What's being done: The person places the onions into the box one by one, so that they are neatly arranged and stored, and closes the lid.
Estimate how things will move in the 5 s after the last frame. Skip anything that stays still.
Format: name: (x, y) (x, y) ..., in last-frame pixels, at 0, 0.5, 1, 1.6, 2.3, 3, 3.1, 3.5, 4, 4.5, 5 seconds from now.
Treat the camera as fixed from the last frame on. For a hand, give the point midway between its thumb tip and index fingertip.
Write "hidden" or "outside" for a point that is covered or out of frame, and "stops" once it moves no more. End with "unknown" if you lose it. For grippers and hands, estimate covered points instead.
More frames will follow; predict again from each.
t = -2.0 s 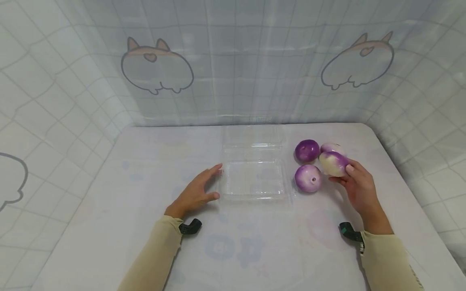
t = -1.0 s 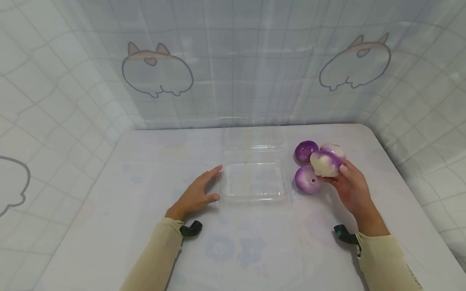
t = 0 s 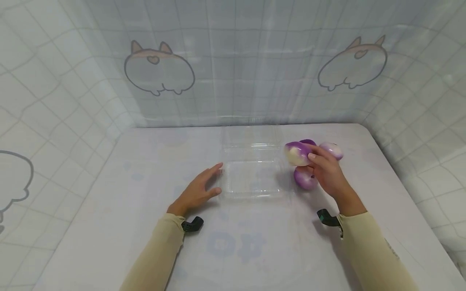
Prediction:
purple and cream onion: (299, 154) (287, 154) (281, 153) (275, 153) (266, 157) (251, 157) (249, 157) (243, 159) (239, 161) stops
right hand: (301, 150) (287, 150) (280, 150) (274, 151) (263, 155) (247, 155) (245, 156) (238, 159) (234, 160) stops

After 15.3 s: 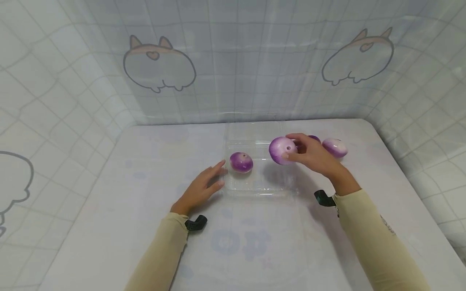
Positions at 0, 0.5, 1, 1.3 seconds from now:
round pale purple onion: (282, 150) (273, 153) (269, 159) (267, 161)
right hand: (280, 147) (269, 150) (265, 155) (263, 157)

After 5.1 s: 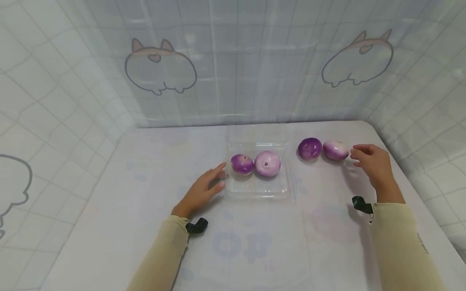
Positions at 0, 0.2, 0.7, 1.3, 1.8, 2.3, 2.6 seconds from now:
right hand: (349, 147) (347, 149) (344, 147) (343, 145) (339, 145) (345, 148) (345, 148)

